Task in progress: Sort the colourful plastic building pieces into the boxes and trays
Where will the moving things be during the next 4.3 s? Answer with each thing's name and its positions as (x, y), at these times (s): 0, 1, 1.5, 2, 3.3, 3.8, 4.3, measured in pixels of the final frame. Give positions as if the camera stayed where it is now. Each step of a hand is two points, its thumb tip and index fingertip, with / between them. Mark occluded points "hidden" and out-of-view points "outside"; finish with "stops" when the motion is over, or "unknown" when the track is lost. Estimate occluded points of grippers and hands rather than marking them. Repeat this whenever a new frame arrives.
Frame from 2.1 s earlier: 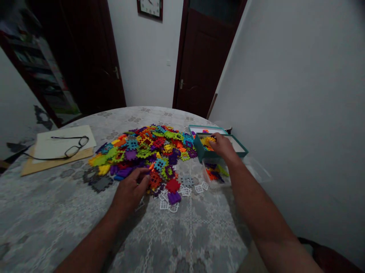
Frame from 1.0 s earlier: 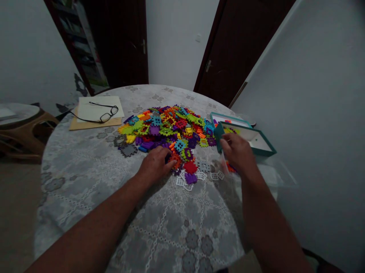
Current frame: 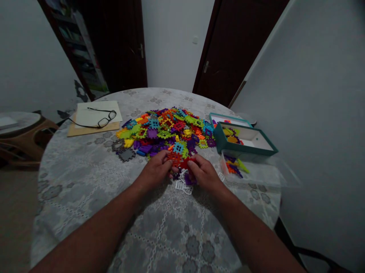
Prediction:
solid red square piece: (184, 163) (163, 154) (175, 162) (172, 160) (171, 161) hidden hidden
lime green lattice piece: hidden hidden hidden (187, 158) (182, 165) (174, 159) (174, 158)
left hand: (176, 161)/(176, 157) (167, 152)/(165, 150) (179, 163)/(179, 159) (174, 162)/(175, 155) (182, 167)/(181, 159) (177, 162)/(174, 154) (175, 159)/(170, 154)
right hand: (189, 159)/(189, 167) (181, 171)/(177, 167) (181, 171)/(181, 150) (187, 164)/(187, 157) (186, 161)/(186, 169) (198, 158)/(196, 156) (200, 160)/(199, 158)

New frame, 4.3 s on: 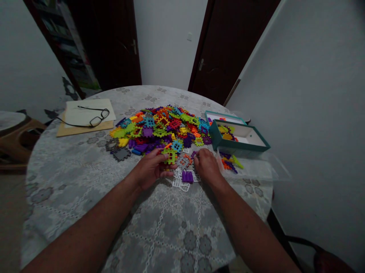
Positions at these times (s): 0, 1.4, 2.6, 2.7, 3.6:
lime green lattice piece: (170, 156) (170, 164) (170, 165) (170, 166) hidden
purple lattice piece: (195, 155) (174, 158) (171, 158) hidden hidden
left hand: (172, 157)/(167, 153) (171, 158)/(172, 153) (174, 159)/(175, 154) (176, 158)/(175, 153) (178, 162)/(173, 152)
right hand: (197, 157)/(195, 156) (189, 163)/(182, 157) (189, 163)/(185, 162) (185, 165)/(180, 164) (182, 159)/(177, 151)

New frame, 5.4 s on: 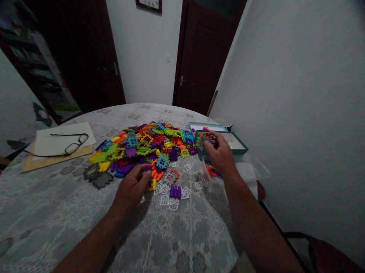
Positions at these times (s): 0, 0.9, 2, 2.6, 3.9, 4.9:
purple ribbed piece: (175, 192) (175, 192) (175, 192) (181, 181) (183, 178) (186, 178)
light blue lattice piece: (162, 162) (162, 162) (162, 162) (162, 162) (168, 171) (167, 172)
left hand: (153, 171)/(153, 168) (151, 172)/(153, 172) (147, 172)/(150, 172) (155, 191)/(160, 175) (162, 187)/(164, 185) (150, 171)/(146, 168)
right hand: (206, 142)/(208, 132) (207, 143)/(207, 146) (181, 192)/(179, 185) (182, 183)/(176, 178) (182, 180)/(177, 175) (186, 179)/(183, 170)

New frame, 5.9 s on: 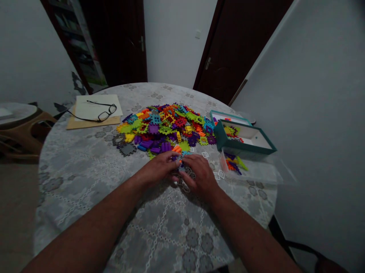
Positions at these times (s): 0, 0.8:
left hand: (184, 162)/(184, 158) (177, 158)/(176, 149)
right hand: (181, 173)/(180, 161) (187, 163)/(188, 160)

